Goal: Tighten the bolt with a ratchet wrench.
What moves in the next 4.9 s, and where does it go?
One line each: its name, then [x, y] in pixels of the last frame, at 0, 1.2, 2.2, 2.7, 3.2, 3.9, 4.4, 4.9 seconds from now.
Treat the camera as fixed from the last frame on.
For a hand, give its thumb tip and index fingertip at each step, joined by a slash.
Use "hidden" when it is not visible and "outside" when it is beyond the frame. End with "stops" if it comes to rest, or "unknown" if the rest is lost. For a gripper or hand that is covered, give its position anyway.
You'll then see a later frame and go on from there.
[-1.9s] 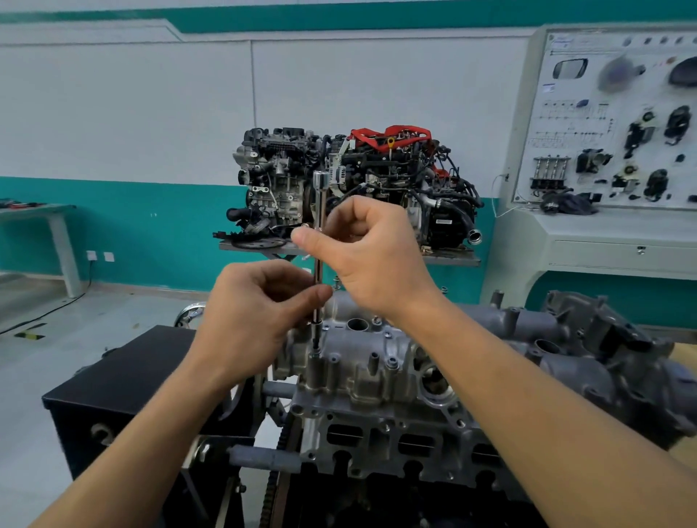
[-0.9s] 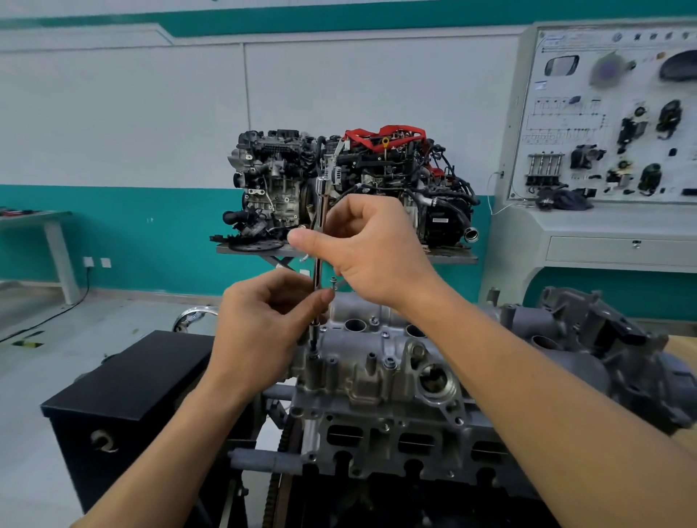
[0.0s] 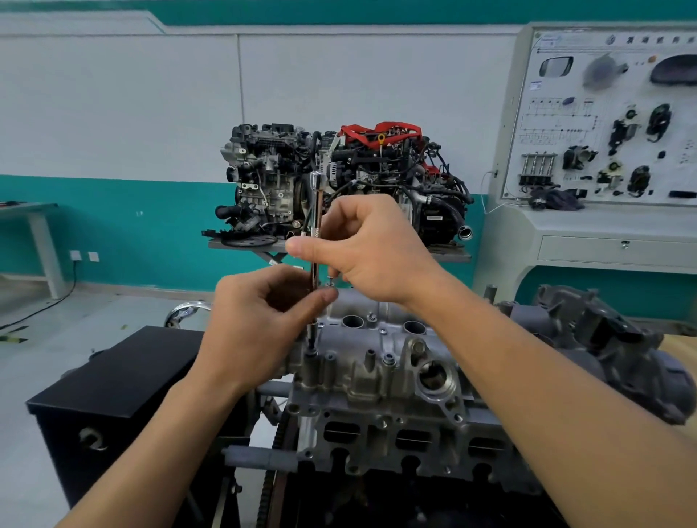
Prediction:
chrome socket extension bar: [315, 246] [309, 251] [309, 166] [336, 205] [346, 203] [334, 204] stops
small chrome bit socket with black tip: [311, 331] hidden hidden [330, 270] hidden hidden [331, 270] [334, 263]
left hand: [336, 289]/[327, 285] [323, 313]/[329, 316] [326, 241]/[325, 246] [337, 244]/[340, 248] [346, 243]/[350, 248] [331, 251]/[342, 255] [328, 234]/[338, 238] [342, 227]/[343, 230]
right hand: [294, 249]/[325, 251] [295, 234]/[312, 262] [296, 152]/[294, 171] [333, 187]/[334, 210] [342, 184]/[341, 206] [334, 198]/[329, 201] [338, 199]/[335, 206] [328, 202]/[340, 205]

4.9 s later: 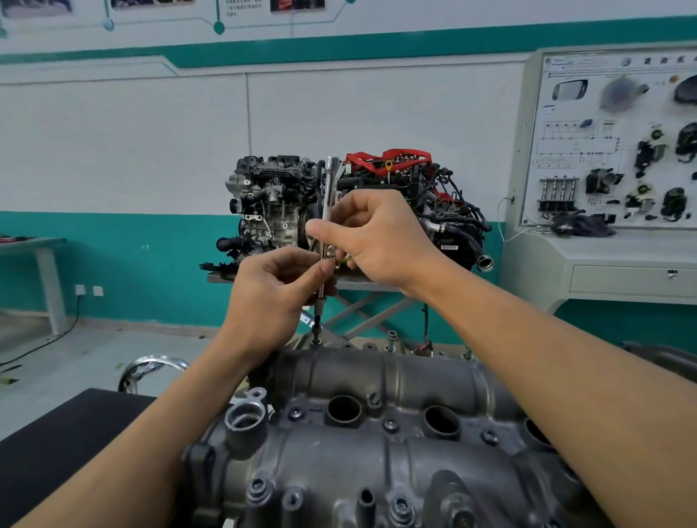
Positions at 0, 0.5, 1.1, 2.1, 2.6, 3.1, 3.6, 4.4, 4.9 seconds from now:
left hand: [330, 262]/[332, 266] [331, 262]/[333, 271] [320, 256]/[342, 269] [329, 267]/[330, 270] [327, 266]/[327, 274] [325, 265]/[335, 275] [326, 266]/[339, 275] [332, 276]/[327, 282] [334, 276]/[326, 283]
right hand: [311, 227]/[328, 231] [310, 214]/[319, 218] [319, 212]/[310, 222] [309, 218]/[326, 231] [310, 217]/[322, 226] [310, 217]/[312, 232] [321, 218]/[311, 230] [305, 225]/[319, 233] [308, 233]/[329, 235]

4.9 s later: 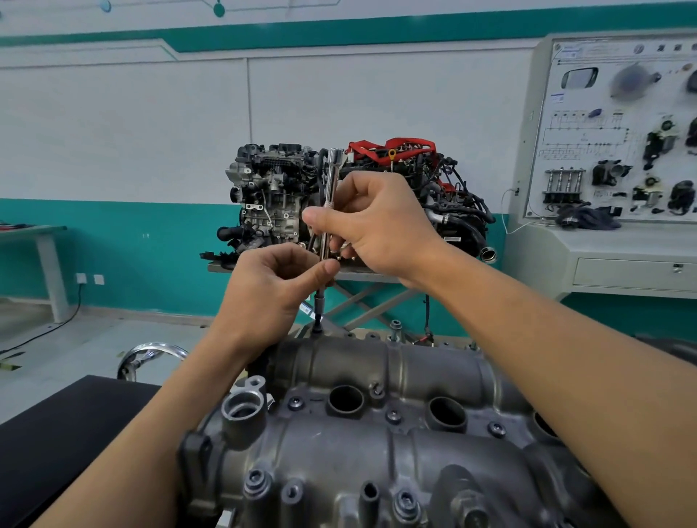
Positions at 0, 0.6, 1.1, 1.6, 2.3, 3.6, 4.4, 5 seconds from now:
chrome socket extension bar: [327, 222] [318, 222] [318, 221] [320, 228] [365, 199] [432, 179] [412, 217] [410, 219]
small chrome bit socket with black tip: [319, 306] [318, 307] [316, 307] [316, 314] [319, 301] [403, 267] [400, 298] [401, 307]
left hand: [336, 262]/[328, 270] [327, 257]/[329, 269] [330, 257]/[338, 270] [329, 272]/[337, 272] [329, 313]/[317, 325] [401, 280]/[417, 274] [400, 300]/[402, 309] [413, 276]/[411, 284]
right hand: [310, 216]/[332, 219] [304, 220]/[313, 207] [309, 216]/[319, 244] [310, 209]/[317, 237] [358, 176]/[349, 207] [432, 160]/[409, 177] [411, 202]/[395, 223] [388, 208]/[406, 228]

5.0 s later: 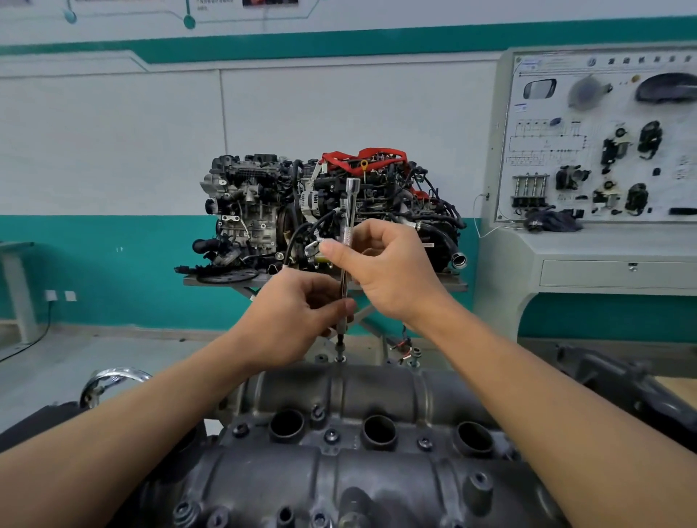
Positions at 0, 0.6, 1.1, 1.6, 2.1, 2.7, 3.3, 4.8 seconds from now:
left hand: [352, 300]/[352, 308] [353, 289]/[344, 292] [344, 298]/[360, 297] [358, 292]/[360, 297] [353, 287]/[354, 281] [342, 291]/[361, 291] [359, 292]/[353, 292] [350, 300]/[357, 300]
right hand: [324, 240]/[345, 256] [323, 239]/[345, 250] [339, 235]/[327, 247] [331, 232]/[335, 255] [330, 235]/[346, 242] [336, 228]/[325, 228] [329, 241]/[347, 242] [336, 234]/[329, 242]

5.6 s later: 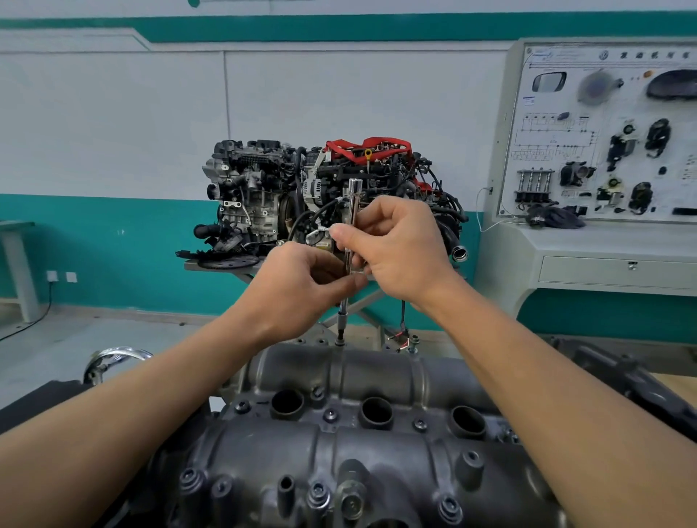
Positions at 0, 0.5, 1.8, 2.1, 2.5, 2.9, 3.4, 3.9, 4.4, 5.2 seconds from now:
chrome socket extension bar: [348, 246] [342, 246] [361, 208] [404, 218] [425, 243] [431, 238] [436, 244] [430, 243] stops
small chrome bit socket with black tip: [342, 324] [340, 325] hidden hidden [419, 328] stops
left hand: [362, 276]/[354, 287] [352, 273]/[352, 287] [357, 282]/[351, 295] [415, 286]/[397, 303] [430, 306]/[421, 311] [426, 303]/[428, 311] [434, 289]/[425, 292] [433, 281]/[427, 295] [434, 276]/[431, 295] [444, 277]/[424, 288]
right hand: [334, 228]/[351, 234] [342, 231]/[331, 243] [360, 203]/[348, 225] [402, 202]/[392, 228] [424, 232]/[420, 254] [433, 222]/[425, 247] [416, 239]/[440, 250] [408, 235]/[425, 248] [422, 220]/[420, 232] [417, 235]/[431, 233]

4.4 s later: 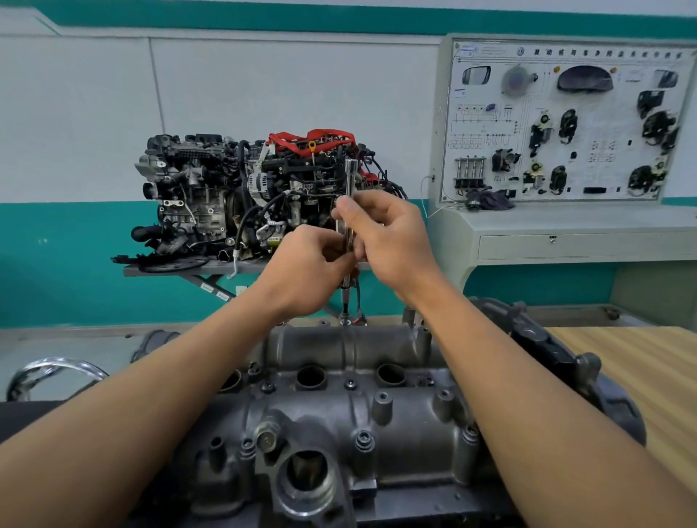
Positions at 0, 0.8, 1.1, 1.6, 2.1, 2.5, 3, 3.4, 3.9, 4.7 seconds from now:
left hand: [358, 253]/[356, 269] [366, 252]/[351, 264] [355, 252]/[362, 263] [353, 255]/[355, 266] [356, 259]/[354, 275] [356, 257]/[355, 260] [364, 259]/[349, 269] [361, 264]/[353, 276] [361, 268]/[352, 274] [356, 262]/[351, 267]
right hand: [341, 201]/[341, 212] [339, 215]/[350, 213] [351, 210]/[336, 214] [351, 212]/[339, 218] [352, 213]/[336, 222] [335, 214]/[351, 227] [336, 210]/[353, 220] [341, 216]/[348, 225] [334, 219]/[348, 233] [343, 217]/[338, 230]

